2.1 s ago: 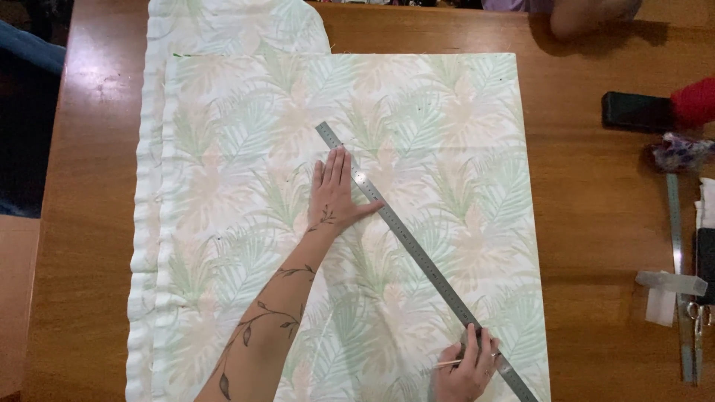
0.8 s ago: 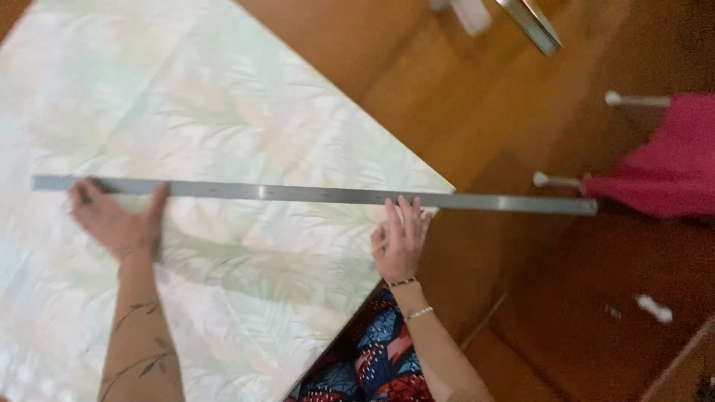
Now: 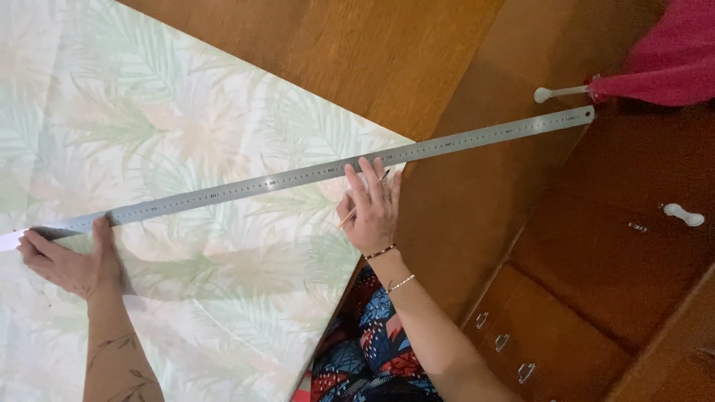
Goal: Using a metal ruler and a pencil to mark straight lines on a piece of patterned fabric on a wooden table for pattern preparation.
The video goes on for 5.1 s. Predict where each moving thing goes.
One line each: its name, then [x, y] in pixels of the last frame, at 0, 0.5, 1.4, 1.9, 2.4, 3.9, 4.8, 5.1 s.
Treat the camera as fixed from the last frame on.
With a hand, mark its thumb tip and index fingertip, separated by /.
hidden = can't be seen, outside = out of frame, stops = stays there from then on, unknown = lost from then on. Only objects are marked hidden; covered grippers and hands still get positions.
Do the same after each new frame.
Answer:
long metal ruler: [281, 181] [280, 181] [275, 181] [274, 182] [274, 182] [61, 240] stops
wooden pencil: [363, 199] [364, 199] [361, 201] [361, 202] [362, 203] outside outside outside
left hand: [99, 218]/[27, 229] [100, 218]/[26, 230] [99, 218]/[20, 232] [99, 218]/[19, 233] [101, 219]/[18, 234] [107, 229]/[7, 246] [105, 229]/[14, 241] [103, 228]/[12, 242]
right hand: [347, 192]/[347, 167] [348, 193]/[348, 167] [345, 193]/[346, 169] [346, 194]/[347, 169] [347, 193]/[346, 170] outside stops

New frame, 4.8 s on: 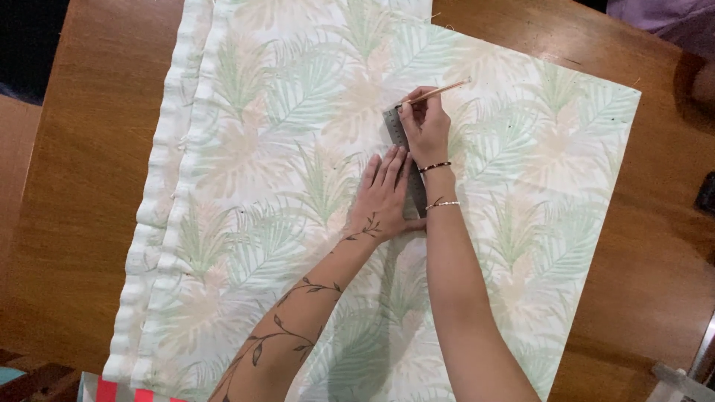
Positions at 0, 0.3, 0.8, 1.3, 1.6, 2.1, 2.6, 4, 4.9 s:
long metal ruler: [417, 192] [417, 193] [446, 264] [450, 270] [452, 271] [458, 270] [460, 270] stops
wooden pencil: [433, 93] [432, 93] [463, 278] [451, 311] [454, 309] [456, 306] stops
left hand: [429, 228]/[410, 154] [429, 226]/[411, 154] [438, 231]/[415, 158] [437, 241]/[426, 164] [438, 241]/[423, 164] [447, 216]/[425, 157] [448, 218]/[427, 152] [441, 204]/[420, 159] [442, 204]/[426, 156]
right hand: [407, 103]/[412, 98] [407, 102]/[413, 97] [461, 267]/[455, 267] [453, 293]/[449, 281] [454, 291]/[451, 282] [459, 289]/[458, 277] [463, 292]/[459, 276] [456, 288]/[456, 277] [458, 288]/[458, 275]

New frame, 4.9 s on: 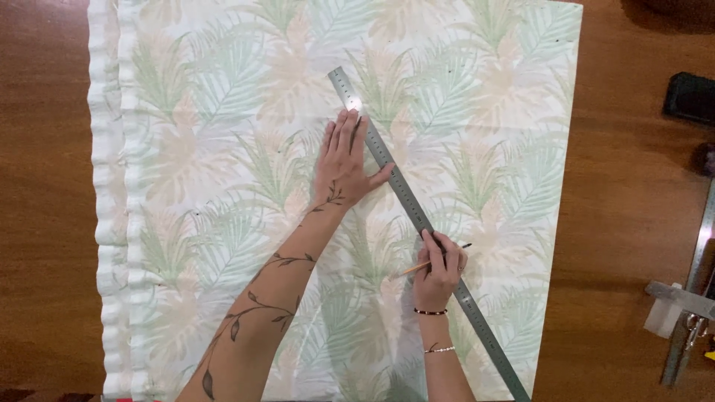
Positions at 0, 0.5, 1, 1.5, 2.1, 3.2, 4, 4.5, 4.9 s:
long metal ruler: [426, 230] [424, 230] [455, 278] [470, 298] [472, 306] stops
wooden pencil: [431, 261] [429, 261] [449, 284] [498, 386] [493, 390] stops
left hand: [395, 163]/[365, 117] [405, 191]/[367, 115] [407, 200]/[373, 119] [407, 198]/[376, 126] [399, 186]/[387, 134] stops
right hand: [426, 244]/[424, 232] [424, 246]/[422, 231] [438, 267]/[441, 253] [494, 368]/[499, 353] [495, 377]/[510, 368] stops

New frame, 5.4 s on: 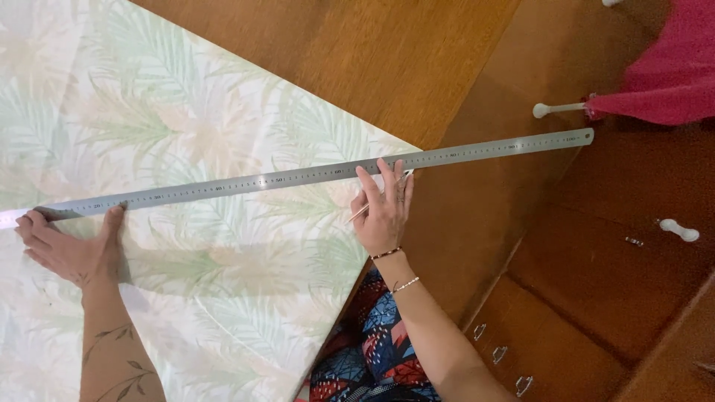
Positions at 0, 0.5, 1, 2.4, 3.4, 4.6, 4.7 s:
long metal ruler: [284, 179] [268, 183] [235, 193] [70, 220] [75, 224] [83, 223] [89, 222]
wooden pencil: [378, 198] [379, 197] [369, 195] outside outside stops
left hand: [118, 208]/[33, 212] [120, 210]/[28, 216] [110, 211]/[8, 223] [132, 224]/[30, 220] [129, 228]/[24, 223] [134, 223]/[28, 221] [135, 222]/[31, 220]
right hand: [365, 190]/[358, 170] [368, 194]/[355, 172] [364, 193]/[359, 176] outside outside stops

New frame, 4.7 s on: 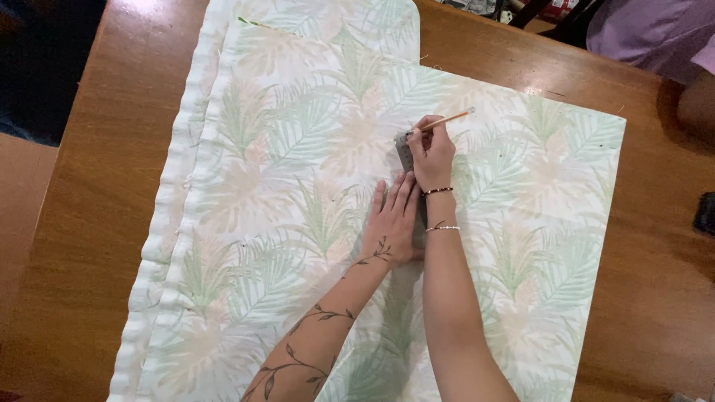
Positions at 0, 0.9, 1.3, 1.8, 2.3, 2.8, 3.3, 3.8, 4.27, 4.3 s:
long metal ruler: [420, 223] [459, 318] [464, 354] [455, 371] [474, 394] [474, 392] outside stops
wooden pencil: [439, 122] [466, 367] [453, 400] outside outside outside outside outside stops
left hand: [422, 255]/[418, 183] [434, 256]/[410, 193] [412, 260]/[384, 205] [402, 267]/[371, 212] [409, 271]/[378, 212] [410, 275]/[385, 221] [399, 258]/[384, 222] stops
right hand: [417, 129]/[418, 127] [470, 362]/[469, 333] [445, 388]/[454, 367] outside/[468, 394] outside outside outside outside stops

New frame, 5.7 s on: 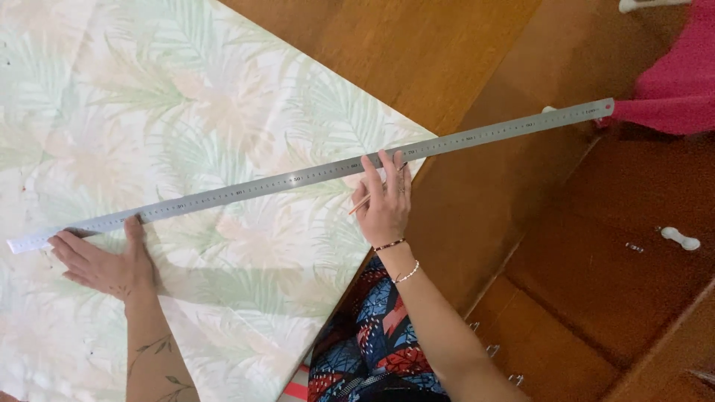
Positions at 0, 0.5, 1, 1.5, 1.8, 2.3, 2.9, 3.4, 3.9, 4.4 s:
long metal ruler: [306, 176] [290, 179] [242, 191] [206, 206] [91, 233] [35, 242] [22, 248] [30, 243] [114, 226] [184, 208]
wooden pencil: [377, 190] [370, 193] [240, 226] [115, 254] outside outside outside outside outside [250, 209]
left hand: [131, 217]/[59, 233] [144, 216]/[51, 233] [136, 220]/[35, 237] [150, 225]/[48, 235] [149, 231]/[40, 241] [130, 232]/[47, 242] [121, 247]/[37, 249] [134, 240]/[47, 243] [147, 217]/[41, 242] [132, 205]/[36, 221]
right hand: [363, 180]/[363, 159] [361, 182]/[359, 160] [232, 219]/[211, 210] [78, 247]/[73, 239] outside outside outside outside outside [234, 203]/[231, 196]

